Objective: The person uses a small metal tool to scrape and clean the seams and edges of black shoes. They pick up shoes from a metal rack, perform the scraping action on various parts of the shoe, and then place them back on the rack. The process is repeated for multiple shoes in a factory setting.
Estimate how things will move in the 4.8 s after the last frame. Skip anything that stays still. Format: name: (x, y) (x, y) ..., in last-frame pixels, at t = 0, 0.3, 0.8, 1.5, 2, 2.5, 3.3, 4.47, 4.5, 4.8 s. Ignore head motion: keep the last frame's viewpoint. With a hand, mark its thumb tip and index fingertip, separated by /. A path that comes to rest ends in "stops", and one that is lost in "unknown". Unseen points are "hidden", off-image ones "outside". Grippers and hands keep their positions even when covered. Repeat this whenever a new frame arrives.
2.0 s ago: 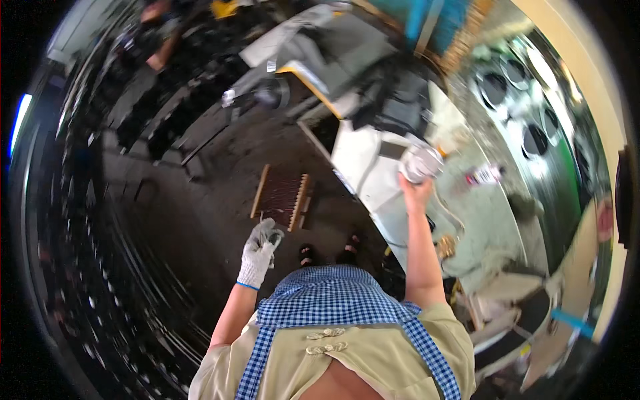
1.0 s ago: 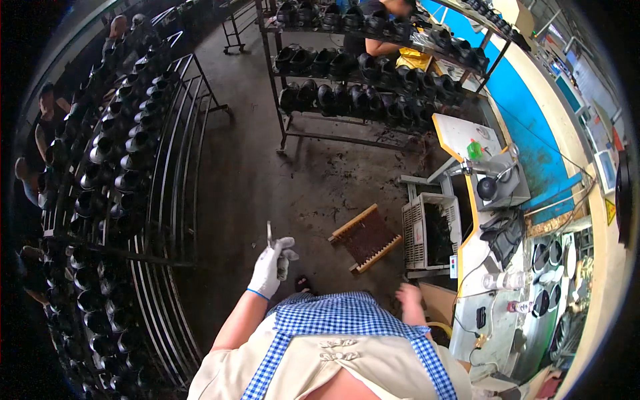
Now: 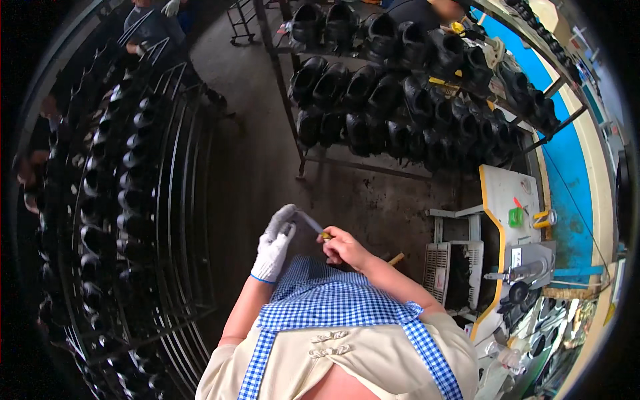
small metal scraping knife: (315, 226) (352, 197) (358, 134) hidden hidden (273, 129) hidden hidden hidden hidden
black leather shoe: (306, 25) (306, 25) (308, 14) (256, 84) (271, 127) (239, 131) (262, 174) (262, 163) (261, 161) (259, 145)
wheeled metal shoe rack: (135, 210) (135, 210) (135, 210) (135, 210) (135, 210) (135, 210) (135, 210) (183, 93) (184, 86) (194, 49)
left hand: (292, 227)/(292, 208) (294, 153)/(292, 141) (311, 38)/(310, 26) (226, 89)/(234, 85) (255, 134)/(257, 131) (253, 128)/(251, 125) (270, 178)/(272, 174) (146, 90)/(146, 95) (149, 84)/(148, 90) (183, 39)/(182, 44)
right hand: (325, 242)/(320, 241) (352, 212)/(351, 210) (353, 138)/(344, 144) (338, 36)/(345, 15) (342, 26)/(339, 19) (274, 104)/(259, 103) (290, 175)/(253, 151) (278, 159)/(280, 140) (278, 158)/(280, 139) (274, 143)/(280, 125)

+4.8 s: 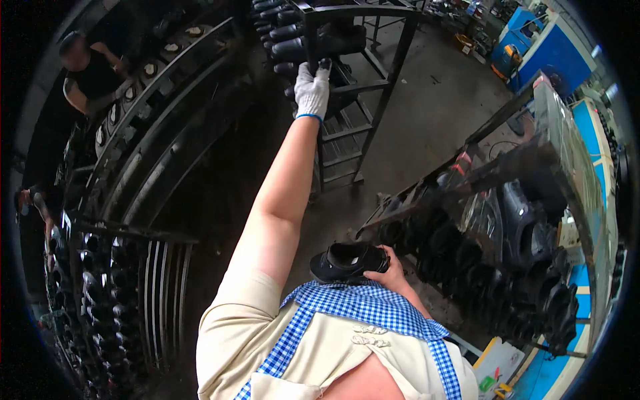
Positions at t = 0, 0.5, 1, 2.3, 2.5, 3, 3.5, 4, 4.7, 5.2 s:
small metal scraping knife: hidden hidden hidden hidden hidden (442, 304) (422, 344) (417, 339) (424, 311) (457, 311)
black leather shoe: (348, 262) (370, 231) (352, 193) (368, 255) (378, 279) (388, 332) (393, 344) (389, 344) (398, 327) (414, 336)
wheeled metal shoe rack: (330, 75) (357, 31) (475, 283) stops
left hand: (327, 61)/(319, 63) (368, 41)/(355, 36) (325, 197)/(331, 187) (355, 334)/(381, 321) (351, 276)/(321, 228) (390, 318)/(385, 274) (414, 330)/(429, 296) (411, 333)/(429, 303) (409, 308)/(420, 264) (427, 321)/(440, 280)
right hand: (365, 275)/(379, 247) (377, 250)/(395, 227) (351, 212)/(378, 177) (408, 279)/(369, 271) (419, 290)/(379, 287) (422, 302)/(422, 294) (442, 321)/(442, 322) (434, 328)/(439, 324) (407, 314)/(410, 308) (466, 324)/(466, 318)

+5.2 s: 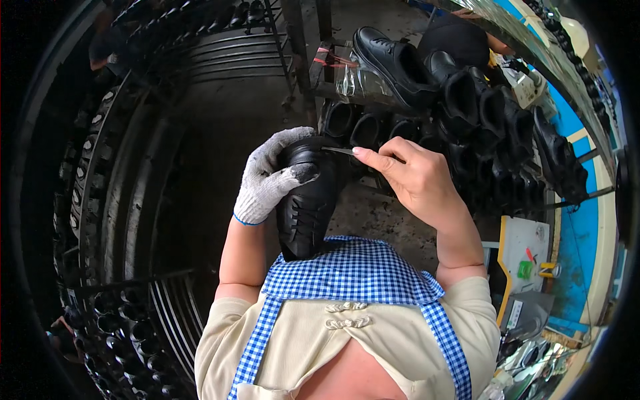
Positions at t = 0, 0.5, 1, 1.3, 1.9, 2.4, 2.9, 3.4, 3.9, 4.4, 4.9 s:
small metal scraping knife: (346, 151) (341, 153) (324, 119) (351, 177) hidden hidden (399, 175) (341, 189) (296, 199) (153, 235) (82, 254)
black leather shoe: (308, 196) (303, 197) (303, 195) (293, 178) (331, 86) (319, 69) (327, 65) (327, 65) hidden hidden hidden
wheeled metal shoe rack: (135, 340) (135, 340) (135, 340) (135, 340) (135, 340) (135, 340) (135, 340) (135, 340) (135, 340) (135, 340) (110, 376)
left hand: (314, 174)/(310, 134) (311, 173)/(307, 134) (310, 173)/(308, 133) (286, 143)/(284, 110) (326, 145)/(307, 104) (330, 121)/(300, 82) (380, 126)/(369, 82) (361, 185)/(359, 157) (237, 298)/(236, 295) (209, 348)/(211, 346) (212, 368)/(211, 363)
right hand: (382, 167)/(357, 150) (376, 163)/(356, 153) (346, 140)/(332, 120) (344, 189)/(338, 169) (366, 126)/(337, 139) (343, 157)/(334, 158) (386, 176)/(379, 183) (368, 181)/(365, 194) (291, 203)/(293, 215) (147, 261)/(155, 267) (81, 264)/(86, 266)

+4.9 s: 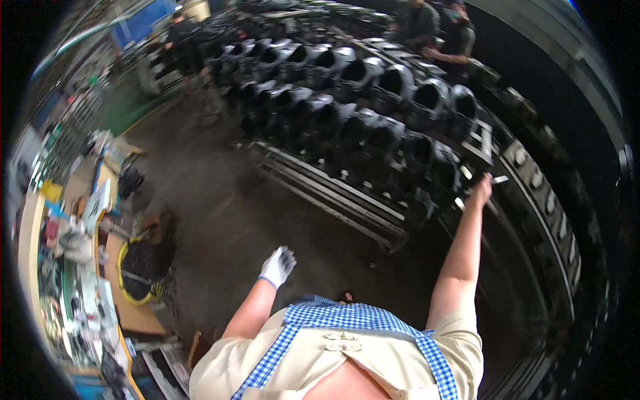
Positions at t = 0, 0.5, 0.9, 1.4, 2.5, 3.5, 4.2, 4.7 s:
small metal scraping knife: (494, 182) (491, 185) (484, 218) hidden (519, 216) hidden hidden hidden
wheeled metal shoe rack: (350, 135) (345, 95) (399, 111) (405, 113) (416, 125) (465, 164) (371, 137) (374, 150)
left hand: (280, 248)/(286, 248) (276, 161)/(288, 163) (294, 134)/(301, 132) (294, 132)/(301, 131) (306, 167)/(315, 160) (320, 188)/(325, 186) (333, 188)/(338, 188) (338, 186)/(346, 193)
right hand: (488, 173)/(479, 172) (482, 181)/(475, 178) (472, 214)/(463, 209) (483, 213)/(473, 205) (510, 221)/(498, 215) (536, 240)/(524, 230) (529, 295)/(528, 281) (523, 323)/(526, 312)

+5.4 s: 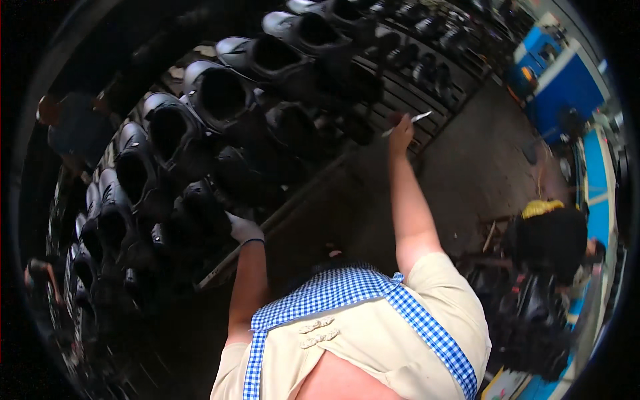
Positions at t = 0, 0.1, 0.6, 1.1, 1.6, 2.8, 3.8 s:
small metal scraping knife: (412, 120) (409, 170) hidden hidden hidden hidden hidden
wheeled metal shoe rack: (215, 160) (212, 155) (228, 180) (228, 180) (232, 153) (243, 162) (243, 162)
left hand: (246, 211)/(223, 210) (248, 206)/(227, 204) (287, 249)/(293, 252) (294, 292)/(293, 288) (292, 357)/(290, 354) (322, 286)/(325, 281) (516, 362)/(531, 361)
right hand: (408, 115)/(393, 114) (402, 167)/(387, 170) (381, 308)/(370, 313) (387, 237)/(380, 240) (365, 144)/(364, 135) (372, 353)/(373, 353) (417, 378)/(415, 378)

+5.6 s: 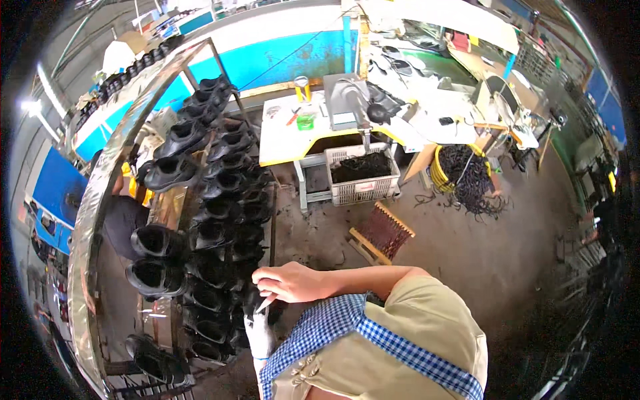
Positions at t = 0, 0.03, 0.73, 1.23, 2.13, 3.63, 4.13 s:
small metal scraping knife: (268, 301) (271, 299) (299, 257) (308, 257) (333, 215) (263, 338) (277, 372)
black leather shoe: (260, 303) (262, 301) (278, 260) (287, 257) (287, 250) (305, 365) (313, 365)
left hand: (263, 311)/(259, 300) (264, 306)/(261, 295) (286, 267)/(282, 257) (308, 262)/(303, 254) (279, 255)/(278, 239) (284, 369)/(255, 376) (292, 366)/(265, 381)
right hand: (267, 298)/(263, 290) (270, 293)/(264, 285) (311, 251)/(315, 245) (321, 260)/(325, 259) (330, 221)/(330, 214) (274, 329)/(254, 337) (275, 348)/(271, 368)

